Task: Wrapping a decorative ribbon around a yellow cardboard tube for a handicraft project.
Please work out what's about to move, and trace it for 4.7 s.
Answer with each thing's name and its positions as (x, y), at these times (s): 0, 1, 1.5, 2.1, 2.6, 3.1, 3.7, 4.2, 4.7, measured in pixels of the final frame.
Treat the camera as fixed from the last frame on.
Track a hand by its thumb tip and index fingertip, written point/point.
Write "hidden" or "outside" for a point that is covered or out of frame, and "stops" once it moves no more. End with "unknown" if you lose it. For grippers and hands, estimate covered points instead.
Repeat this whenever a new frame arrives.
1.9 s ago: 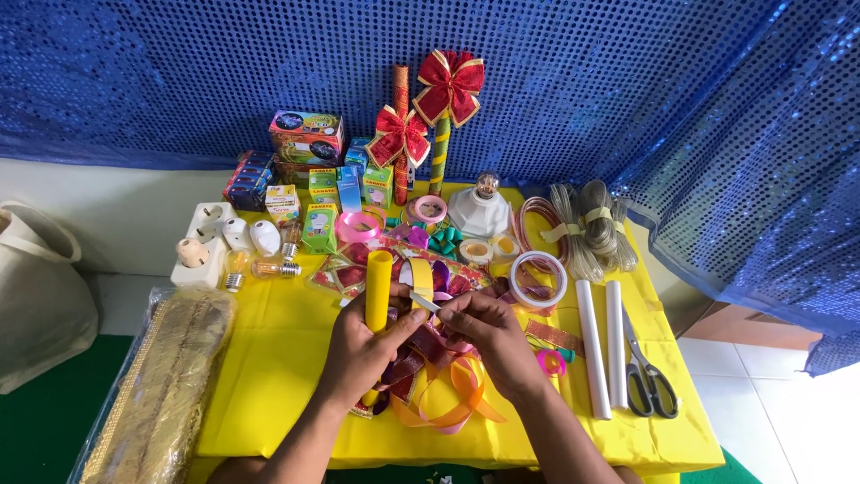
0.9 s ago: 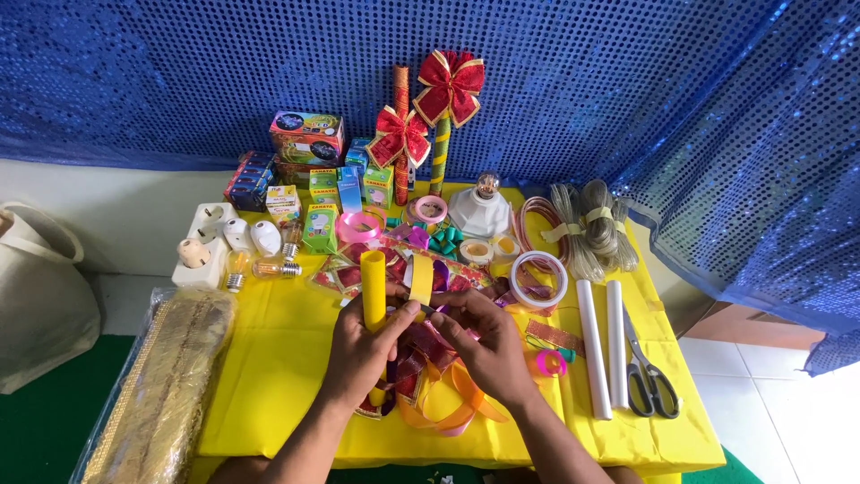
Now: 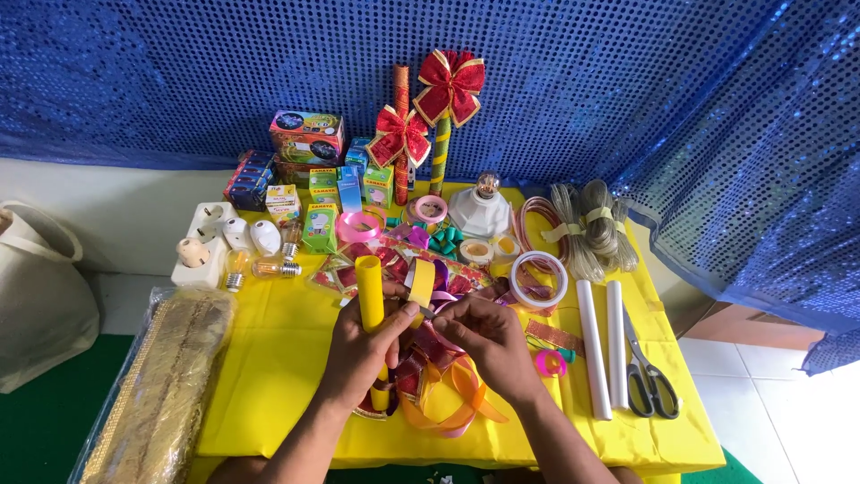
yellow cardboard tube: (374, 329) (376, 333) (375, 332) (376, 333) (376, 333) (379, 333) (360, 329) stops
yellow tape roll: (421, 282) (419, 281) (420, 281) (420, 281) (420, 282) (423, 282) (398, 278) stops
small metal cutter blade: (427, 313) (428, 313) (428, 314) (428, 315) (429, 311) (429, 307) (453, 279) (514, 266) (517, 279)
left hand: (413, 308)/(409, 302) (415, 309)/(410, 300) (414, 306)/(409, 299) (414, 307)/(409, 302) (414, 308)/(410, 297) (419, 307)/(414, 302) (391, 293)/(390, 297) (385, 289)/(384, 289) (389, 291)/(384, 290)
right hand: (437, 323)/(436, 330) (438, 323)/(434, 333) (438, 324)/(434, 331) (440, 323)/(434, 331) (441, 321)/(435, 323) (440, 318)/(436, 323) (471, 301)/(466, 311) (530, 285)/(524, 283) (529, 290)/(525, 294)

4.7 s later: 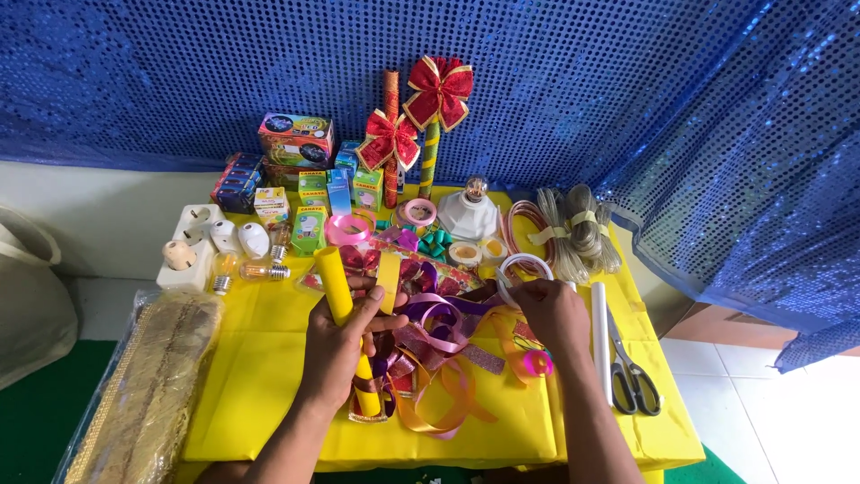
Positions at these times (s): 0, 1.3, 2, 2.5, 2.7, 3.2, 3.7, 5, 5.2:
yellow cardboard tube: (348, 332) (378, 338) (363, 334) (364, 337) (369, 340) (372, 344) (383, 344) (385, 343) (379, 340)
yellow tape roll: (387, 281) (423, 295) (454, 286) (452, 286) (438, 275) (435, 281) stops
dark brown satin ribbon: (396, 363) (396, 363) (396, 363) (396, 363) (396, 363) (396, 363) (420, 319) (429, 316) (430, 324)
left hand: (381, 293)/(377, 292) (421, 319)/(423, 307) (397, 303)/(393, 283) (407, 315)/(393, 311) (417, 319)/(405, 316) (423, 325)/(407, 329) (430, 343)/(421, 348) (427, 336)/(425, 340) (419, 330)/(415, 329)
right hand: (518, 292)/(514, 296) (435, 311)/(436, 311) (450, 290)/(450, 282) (457, 288)/(454, 279) (448, 302)/(444, 296) (444, 312)/(437, 310) (434, 331)/(433, 328) (430, 328)/(432, 323) (439, 313)/(434, 291)

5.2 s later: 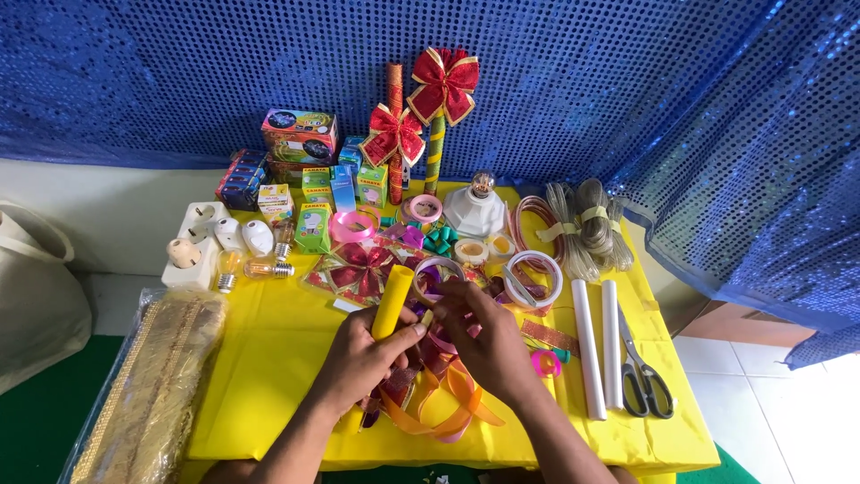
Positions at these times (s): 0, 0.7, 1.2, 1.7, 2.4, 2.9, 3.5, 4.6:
yellow cardboard tube: (380, 340) (375, 342) (359, 336) (331, 320) (404, 345) (399, 351) (399, 352) (408, 363)
dark brown satin ribbon: (425, 331) (421, 334) (435, 330) (460, 332) (436, 338) (433, 337) (430, 335) (445, 335)
left hand: (421, 330)/(418, 329) (420, 323)/(416, 329) (367, 294)/(380, 287) (289, 267)/(321, 258) (426, 322)/(437, 305) (427, 329)/(430, 321) (418, 324)/(428, 321) (444, 343)/(446, 318)
right hand: (441, 313)/(437, 290) (426, 317)/(422, 286) (463, 300)/(452, 301) (498, 284)/(490, 282) (447, 322)/(451, 316) (436, 332)/(446, 327) (432, 336)/(438, 312) (451, 322)/(456, 337)

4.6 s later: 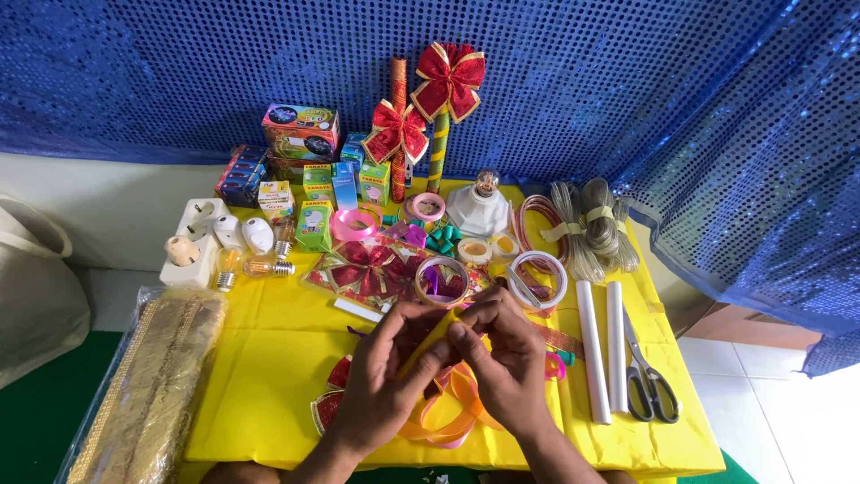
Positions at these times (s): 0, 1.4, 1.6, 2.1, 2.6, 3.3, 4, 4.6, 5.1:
yellow cardboard tube: (411, 366) (396, 358) (395, 350) (396, 360) (392, 352) (389, 346) (385, 353) stops
dark brown satin ribbon: (450, 339) (423, 308) (418, 308) (415, 317) (406, 318) (399, 322) (391, 331) (388, 341) (386, 347)
left hand: (448, 346)/(450, 320) (409, 318)/(406, 281) (395, 308)/(392, 274) (408, 318)/(399, 277) (383, 301)/(387, 276) (378, 295)/(388, 274) (376, 294)/(394, 263) (367, 292)/(393, 281) (381, 297)/(389, 288)
right hand: (455, 324)/(461, 340) (441, 325)/(443, 321) (438, 328)/(441, 323) (431, 329)/(435, 324) (423, 334)/(427, 326) (416, 340)/(420, 334) (411, 346)/(413, 340) (402, 354)/(403, 348) (400, 355)/(402, 358)

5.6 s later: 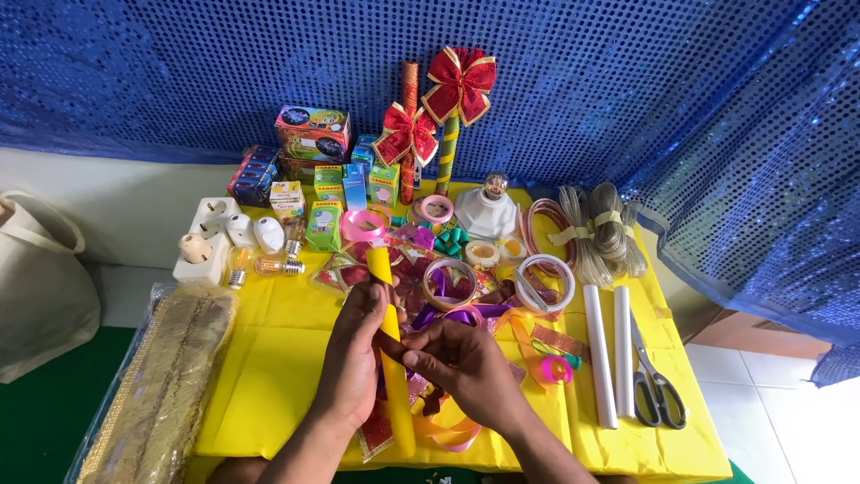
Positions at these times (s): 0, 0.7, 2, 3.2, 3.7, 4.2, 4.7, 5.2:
yellow cardboard tube: (391, 352) (384, 349) (398, 329) (406, 305) (404, 301) (404, 295) (406, 283) (406, 279)
dark brown satin ribbon: (392, 347) (384, 353) (394, 341) (407, 322) (404, 320) (404, 286) (404, 274) (405, 274)
left hand: (380, 294)/(393, 290) (369, 285)/(381, 281) (386, 293)/(392, 268) (402, 302)/(418, 282) (395, 296)/(417, 278) (406, 304)/(406, 280) (415, 311)/(410, 271) (417, 318)/(406, 271)
right hand: (405, 358)/(406, 358) (396, 367)/(401, 369) (405, 353)/(416, 361) (419, 341)/(424, 352) (408, 349)/(413, 361) (413, 346)/(418, 357) (417, 342)/(424, 352) (417, 341)/(428, 354)

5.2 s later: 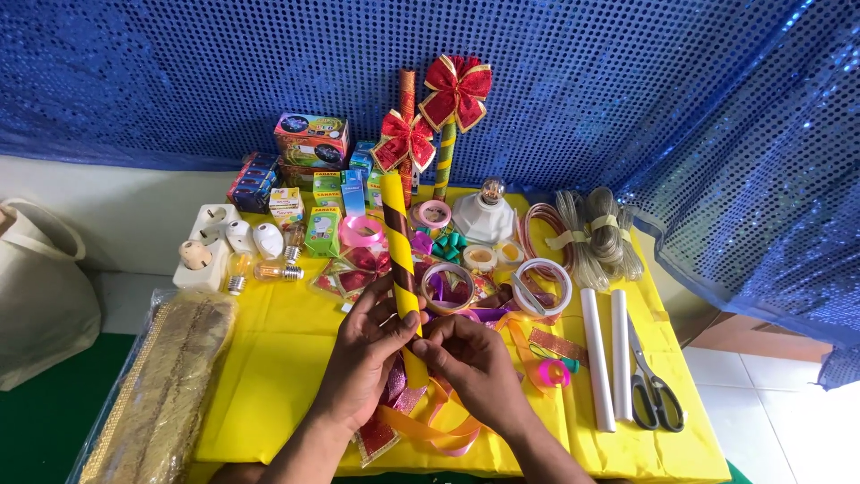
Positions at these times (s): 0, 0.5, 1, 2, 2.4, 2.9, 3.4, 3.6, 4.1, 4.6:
yellow cardboard tube: (404, 282) (403, 281) (402, 281) (394, 269) (396, 267) (394, 268) (372, 279) (371, 284) (345, 293) (343, 296)
dark brown satin ribbon: (403, 278) (401, 279) (400, 280) (395, 272) (397, 276) (397, 278) (384, 298) (384, 301) (367, 317) (367, 321)
left hand: (415, 321)/(405, 275) (418, 321)/(405, 279) (412, 312)/(406, 277) (407, 317)/(404, 273) (415, 325)/(406, 272) (413, 322)/(408, 275) (378, 297)/(383, 264) (371, 291)/(377, 266) (325, 284)/(335, 255) (326, 279)/(335, 253)
right hand: (415, 344)/(427, 357) (419, 344)/(432, 353) (420, 344)/(433, 355) (425, 343)/(433, 353) (422, 341)/(435, 352) (425, 342)/(436, 353) (413, 356)/(430, 362) (416, 356)/(433, 365) (409, 366)/(428, 373) (407, 366)/(424, 373)

